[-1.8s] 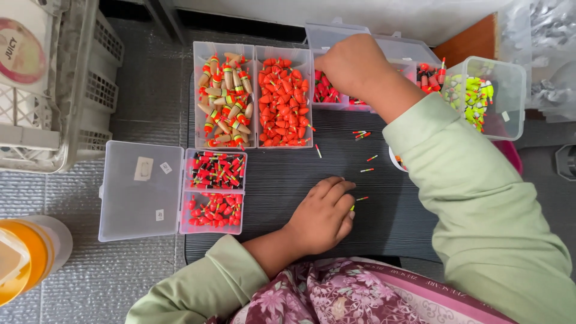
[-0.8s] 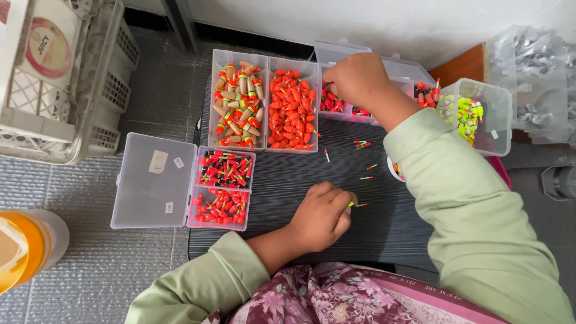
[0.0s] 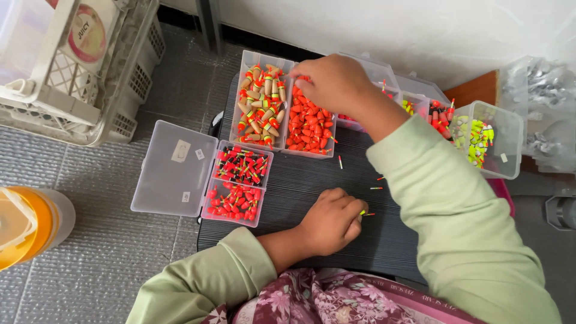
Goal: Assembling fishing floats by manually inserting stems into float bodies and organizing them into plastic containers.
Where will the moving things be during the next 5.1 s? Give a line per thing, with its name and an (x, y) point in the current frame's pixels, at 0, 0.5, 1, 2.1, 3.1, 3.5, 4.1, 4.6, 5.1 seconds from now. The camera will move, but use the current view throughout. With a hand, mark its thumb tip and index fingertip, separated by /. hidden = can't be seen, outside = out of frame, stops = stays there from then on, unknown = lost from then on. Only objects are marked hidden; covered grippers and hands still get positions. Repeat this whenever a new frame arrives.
neon yellow oval float: (363, 213) (354, 207) (333, 206) (360, 213) hidden hidden hidden hidden hidden
tan wooden float with orange tip: hidden (294, 86) (355, 203) (373, 210) hidden hidden hidden hidden hidden
left hand: (356, 222)/(363, 212) (356, 213)/(354, 208) (353, 207)/(343, 208) (373, 215)/(373, 208) (353, 203)/(354, 204) stops
right hand: (303, 78)/(295, 74) (303, 78)/(312, 81) (366, 203)/(366, 197) (379, 207)/(383, 209) (333, 143)/(331, 135) (458, 123)/(452, 115) (428, 112)/(409, 106) (437, 120)/(430, 112) (432, 122)/(430, 120)

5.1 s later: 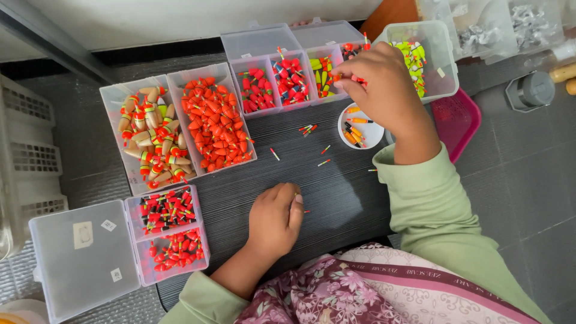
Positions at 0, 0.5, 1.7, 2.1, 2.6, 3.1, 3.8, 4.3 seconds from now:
left hand: (297, 199)/(298, 200) (298, 199)/(299, 199) (309, 212)/(307, 212) (327, 242)/(324, 237) (335, 243)/(326, 232) (326, 225)/(323, 217) (330, 212)/(326, 212) (332, 212)/(325, 216)
right hand: (341, 79)/(338, 77) (359, 70)/(360, 61) (390, 50)/(387, 49) (328, 141)/(323, 137) (298, 253)/(293, 244) (365, 195)/(362, 190) (361, 128)/(364, 125) (430, 127)/(428, 121)

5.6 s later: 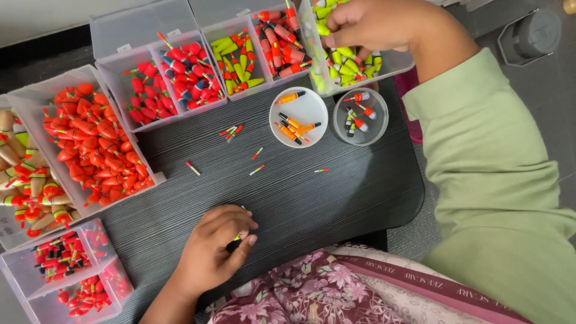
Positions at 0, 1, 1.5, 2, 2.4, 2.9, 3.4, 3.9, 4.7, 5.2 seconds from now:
neon yellow oval float: (237, 238) (230, 245) (227, 245) (227, 245) (229, 244) (228, 244) (228, 244) (229, 244) (211, 223) (215, 224)
red and navy float: hidden hidden hidden hidden hidden hidden (183, 65) (201, 129) (225, 218) (232, 222)
left hand: (253, 235)/(248, 237) (242, 245)/(234, 247) (239, 245)/(231, 247) (238, 248)/(229, 247) (239, 247)/(229, 246) (239, 246)/(230, 246) (239, 247)/(230, 247) (239, 248)/(231, 246) (223, 222)/(231, 215) (227, 222)/(235, 221)
right hand: (326, 43)/(330, 45) (282, 27)/(270, 9) (251, 46)/(230, 47) (186, 83)/(160, 57) (190, 65)/(184, 66) (183, 72)/(178, 63) (197, 68)/(185, 60) (206, 75)/(202, 81) (232, 212)/(230, 211) (242, 205)/(243, 209)

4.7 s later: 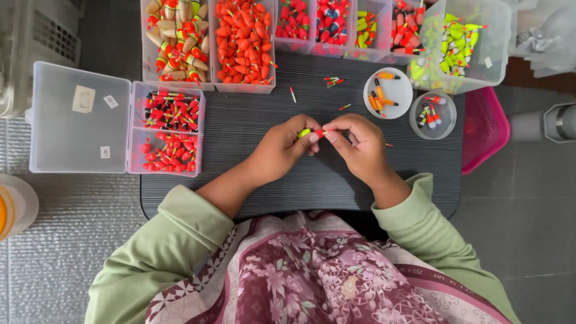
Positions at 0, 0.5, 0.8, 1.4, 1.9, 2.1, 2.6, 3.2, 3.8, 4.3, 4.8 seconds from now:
neon yellow oval float: (304, 133) (307, 136) (308, 140) (310, 145) (310, 144) (311, 145) (313, 144) (337, 132) (366, 118) hidden hidden
red and navy float: (319, 133) (321, 140) (323, 141) (325, 148) (324, 147) hidden hidden hidden (326, 140) (321, 136) (266, 101)
thin pale float stem: hidden (339, 124) (343, 121) (322, 142) (319, 143) (318, 145) hidden hidden hidden hidden hidden
left hand: (317, 135)/(323, 134) (318, 137)/(322, 141) (321, 146)/(325, 139) (325, 154)/(324, 144) (323, 153)/(322, 143) (321, 153)/(320, 142) (323, 151)/(321, 138) (317, 147)/(319, 138) (323, 147)/(326, 137) (320, 138)/(322, 132) (256, 105)/(274, 98)
right hand: (327, 130)/(326, 129) (347, 121)/(342, 127) (355, 116)/(346, 115) (327, 136)/(325, 135) (325, 140)/(323, 138) (323, 139)/(323, 138) (320, 138)/(324, 141) (313, 144)/(318, 148) (379, 121)/(380, 117) (477, 52)/(488, 44) (304, 94)/(303, 86)

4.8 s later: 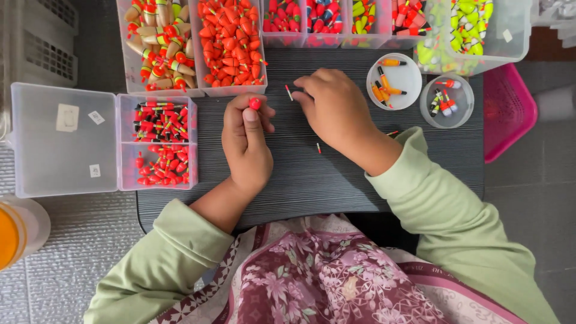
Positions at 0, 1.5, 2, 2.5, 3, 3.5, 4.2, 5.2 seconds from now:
red and navy float: (255, 103) (295, 132) (301, 127) (310, 128) (311, 132) (312, 129) (327, 65) (309, 59)
white float stem with red tip: (289, 93) (302, 132) (309, 128) (320, 128) (318, 131) (319, 128) (334, 51) hidden
left hand: (245, 109)/(264, 100) (287, 133)/(299, 126) (301, 129)/(296, 127) (308, 133)/(306, 122) (308, 137)/(307, 130) (310, 131)/(308, 125) (298, 124)/(297, 103) (299, 122)/(300, 108)
right hand: (299, 91)/(298, 83) (305, 127)/(305, 127) (314, 118)/(314, 120) (325, 126)/(326, 120) (322, 126)/(322, 136) (323, 122)/(322, 132) (360, 40)/(348, 26) (312, 66)/(314, 53)

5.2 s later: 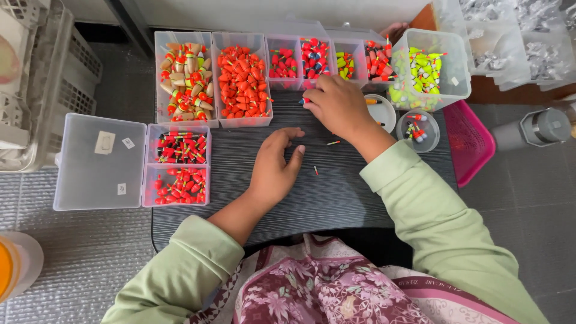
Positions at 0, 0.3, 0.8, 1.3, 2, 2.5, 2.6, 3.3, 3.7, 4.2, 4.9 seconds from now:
red and navy float: (305, 101) (313, 80) hidden hidden hidden hidden hidden hidden hidden hidden hidden
round white dish of orange floats: (376, 113) (376, 113) (376, 113) (376, 113) (376, 113) (362, 118) (347, 118) (295, 114) stops
round clear dish of mixed floats: (418, 131) (418, 131) (418, 131) (418, 131) (418, 131) (418, 131) (418, 131) (418, 131) (404, 133) (314, 161) (271, 151)
left hand: (301, 146)/(301, 135) (301, 147)/(302, 135) (301, 148)/(303, 138) (333, 181)/(324, 149) (371, 198)/(358, 153) (361, 200)/(363, 173) (359, 208)/(358, 182) (371, 220)/(368, 183) (369, 218)/(362, 179) (369, 234)/(355, 204) (344, 223)/(332, 213)
right hand: (307, 105)/(309, 96) (313, 88)/(313, 77) (311, 120)/(311, 104) (362, 172)/(379, 144) (369, 171)/(365, 152) (360, 154)/(359, 135) (347, 157)/(345, 137) (381, 148)/(388, 123) (391, 162)/(396, 144) (326, 188)/(320, 185) (222, 177)/(204, 173)

